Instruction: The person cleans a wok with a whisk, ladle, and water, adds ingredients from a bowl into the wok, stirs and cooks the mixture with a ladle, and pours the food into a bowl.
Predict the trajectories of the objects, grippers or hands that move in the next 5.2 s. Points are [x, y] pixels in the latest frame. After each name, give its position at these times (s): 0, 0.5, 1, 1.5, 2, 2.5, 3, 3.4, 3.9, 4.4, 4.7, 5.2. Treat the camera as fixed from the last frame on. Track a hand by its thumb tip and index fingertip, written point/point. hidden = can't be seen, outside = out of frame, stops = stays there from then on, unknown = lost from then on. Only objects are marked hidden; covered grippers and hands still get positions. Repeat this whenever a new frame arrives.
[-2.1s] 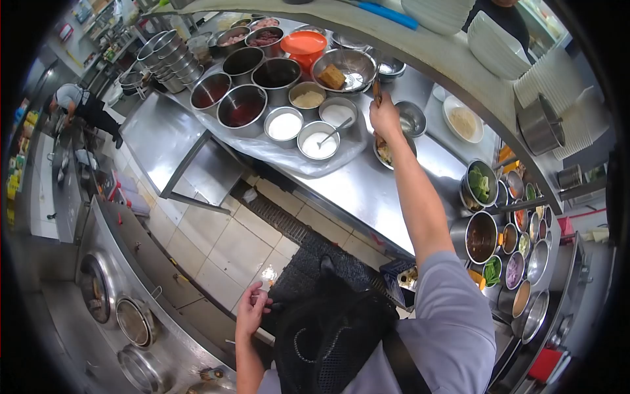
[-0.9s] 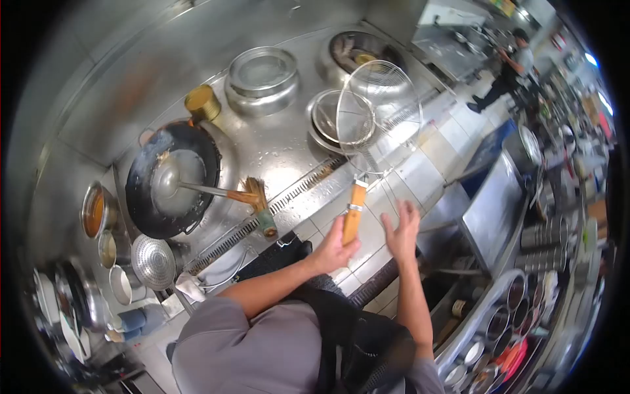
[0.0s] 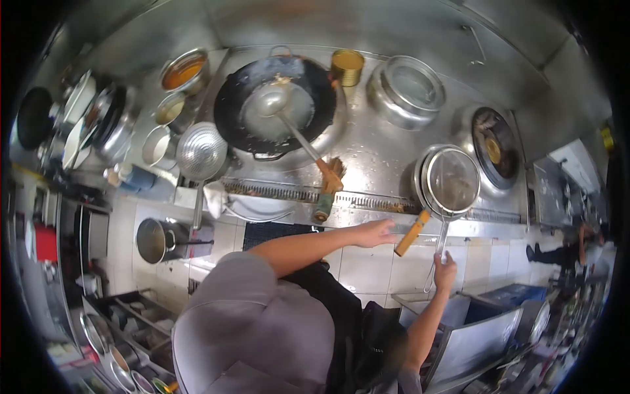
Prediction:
fine mesh strainer with wire handle: [452, 189] [439, 174] stops
steel ladle with wooden grip: [295, 133] [282, 133] [222, 118] [222, 115] [230, 119] [226, 114] [229, 117] [232, 121] [240, 129] [253, 134] [239, 142] [242, 137]
bamboo wok whisk with green handle: [328, 189] [328, 189] [329, 144] [283, 103] [276, 81] [283, 99] [290, 83] [276, 109] [291, 112] [275, 106] [240, 119] [293, 76]
left hand: [393, 242]/[393, 224] [302, 185]/[298, 164] [154, 118]/[151, 115] [160, 111]/[159, 114] [158, 118]/[158, 123] [162, 111]/[160, 116] [160, 115]/[160, 119] [161, 120]/[160, 124] [183, 148]/[183, 135] [211, 162]/[209, 145] [198, 161]/[212, 167] [198, 161]/[212, 165]
right hand: [436, 255]/[445, 251] [317, 164]/[310, 167] [309, 161]/[329, 147] [286, 117]/[286, 99] [280, 91]/[285, 74] [288, 117]/[287, 99] [290, 101]/[292, 83] [272, 121]/[283, 111] [291, 126]/[298, 116] [270, 115]/[282, 110] [260, 133]/[252, 113] [292, 99]/[298, 80]

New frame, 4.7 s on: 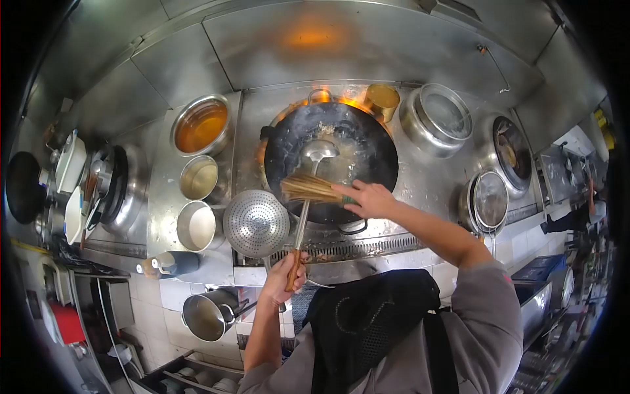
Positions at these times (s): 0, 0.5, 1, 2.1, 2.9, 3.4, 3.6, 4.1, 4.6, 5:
steel ladle with wooden grip: [305, 210] [307, 203] [311, 203] [323, 195] [322, 191] [324, 195] [330, 198] [327, 221] [324, 212] [326, 210]
bamboo wok whisk with green handle: [317, 191] [356, 131] [360, 146] [385, 131] [392, 151] [454, 62] [427, 150] [418, 135] [399, 166] [344, 149]
left hand: [289, 254]/[305, 256] [288, 254]/[306, 253] [295, 256]/[304, 257] [306, 266]/[307, 254] [296, 265]/[287, 246] [275, 258]/[271, 248] [279, 261]/[278, 250] [282, 279]/[286, 263] [305, 270]/[307, 270] [320, 275]/[318, 268]
right hand: [350, 208]/[336, 186] [366, 160]/[367, 137] [378, 159]/[371, 138] [407, 144]/[401, 116] [405, 169]/[406, 142] [460, 108]/[461, 74] [451, 161]/[438, 133] [436, 169]/[434, 140] [413, 195]/[416, 169] [357, 172]/[357, 149]

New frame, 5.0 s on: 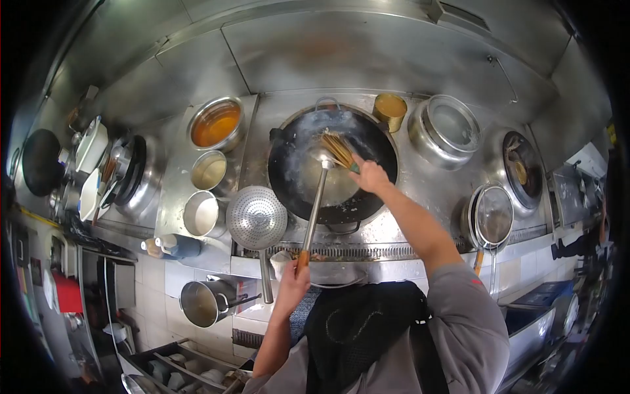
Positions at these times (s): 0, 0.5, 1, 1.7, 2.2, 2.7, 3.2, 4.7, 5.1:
steel ladle with wooden grip: [316, 207] [318, 197] [347, 205] [410, 238] [413, 255] [413, 255] [420, 252] [413, 237] [413, 237]
bamboo wok whisk with green handle: [342, 153] [385, 107] [454, 99] [476, 223] [369, 197] [341, 192] [386, 198] [328, 145] [362, 190]
white cloth: [281, 263] [281, 263] [281, 263] [281, 263] [281, 263] [281, 263] [281, 263] [341, 235] [336, 233]
left hand: [303, 268]/[303, 262] [301, 245]/[288, 237] [302, 260]/[297, 251] [392, 289]/[386, 288] [345, 288]/[340, 291] [355, 275]/[352, 273] [406, 293]/[401, 293] [340, 224]/[338, 223] [333, 226]/[332, 224]
right hand: [352, 175]/[355, 154] [399, 136]/[406, 111] [476, 133]/[474, 101] [483, 246]/[489, 224] [392, 212]/[389, 191] [350, 204]/[354, 188] [399, 222]/[403, 201] [337, 160]/[341, 149] [379, 193]/[373, 182]

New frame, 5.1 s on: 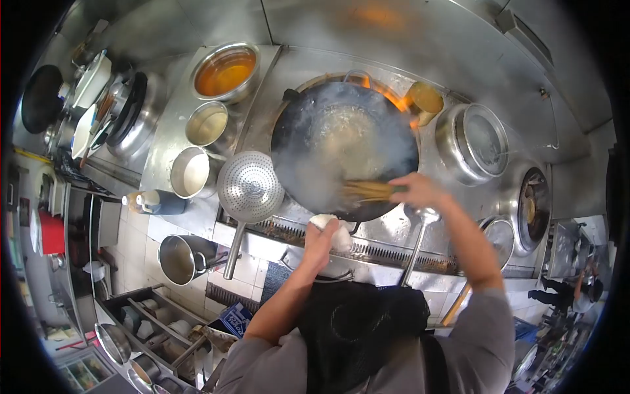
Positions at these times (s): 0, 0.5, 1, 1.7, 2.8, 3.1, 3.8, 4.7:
bamboo wok whisk with green handle: [375, 190] [377, 174] [333, 174] [373, 183] [370, 137] [331, 174] [348, 197] [317, 141]
right hand: [394, 200]/[389, 183] [392, 189]/[391, 170] [338, 188]/[343, 172] [391, 189]/[392, 179] [377, 149]/[379, 136] [337, 185]/[344, 170] [368, 211]/[367, 192] [327, 157]/[337, 148]

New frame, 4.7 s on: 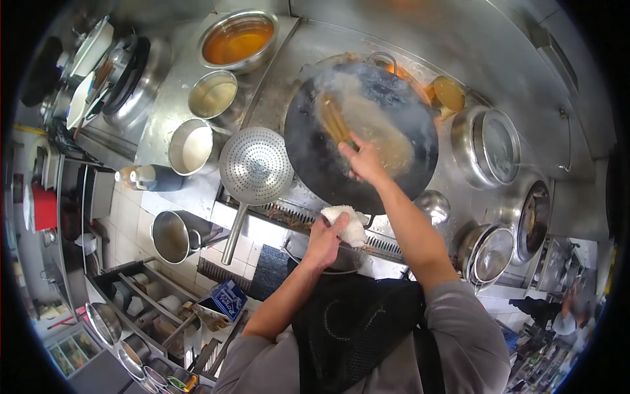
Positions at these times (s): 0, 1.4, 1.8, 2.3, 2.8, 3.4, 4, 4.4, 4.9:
bamboo wok whisk with green handle: [337, 124] [345, 164] [377, 138] [360, 111] [413, 164] [359, 119] [426, 189] [397, 266] [426, 264]
black wok: [361, 138] [364, 136] [364, 138] [365, 138] [364, 139] [360, 139] [365, 139] [363, 143] [358, 157]
white cloth: [345, 225] [346, 224] [347, 224] [346, 223] [346, 224] [344, 223] [348, 223] [341, 228] [347, 252]
left hand: [345, 214]/[346, 210] [348, 218]/[340, 212] [348, 218]/[344, 212] [346, 218]/[341, 211] [346, 218]/[341, 212] [344, 219]/[335, 212] [356, 214]/[355, 209] [347, 219]/[346, 211] [353, 242]/[351, 238]
right hand: [346, 144]/[356, 134] [353, 181]/[358, 169] [377, 160]/[386, 146] [359, 132]/[369, 117] [430, 174]/[427, 162] [355, 136]/[362, 127] [431, 219]/[440, 203] [393, 289]/[408, 277] [431, 306]/[432, 282]

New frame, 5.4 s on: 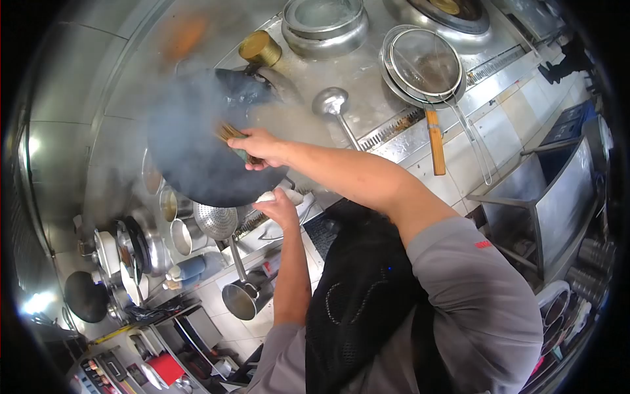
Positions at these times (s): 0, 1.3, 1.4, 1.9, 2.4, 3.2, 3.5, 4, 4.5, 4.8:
steel ladle with wooden grip: [351, 137] [351, 137] [347, 133] [343, 49] [329, 50] [333, 38] [326, 39] [278, 80] [351, 35] [338, 33]
bamboo wok whisk with green handle: [237, 141] [324, 152] stops
black wok: [219, 138] [236, 131] stops
white cloth: [281, 197] [259, 194] [243, 211] [248, 243] hidden hidden hidden [251, 243] [251, 243] hidden
left hand: [276, 189]/[259, 194] [245, 182]/[250, 182] [234, 203]/[237, 199] [249, 243]/[236, 240] [291, 60]/[287, 58] [243, 81]/[240, 79] [227, 109]/[230, 111] [238, 110]/[238, 103] [204, 178]/[202, 174] [228, 117]/[226, 116]
right hand: [228, 145]/[235, 140] [335, 155]/[341, 133] [351, 153]/[355, 134] [334, 48]/[342, 45] [320, 44]/[324, 51] [323, 35]/[324, 37] [317, 33]/[314, 37] [270, 85]/[271, 79] [345, 30]/[348, 30] [325, 24]/[327, 27]

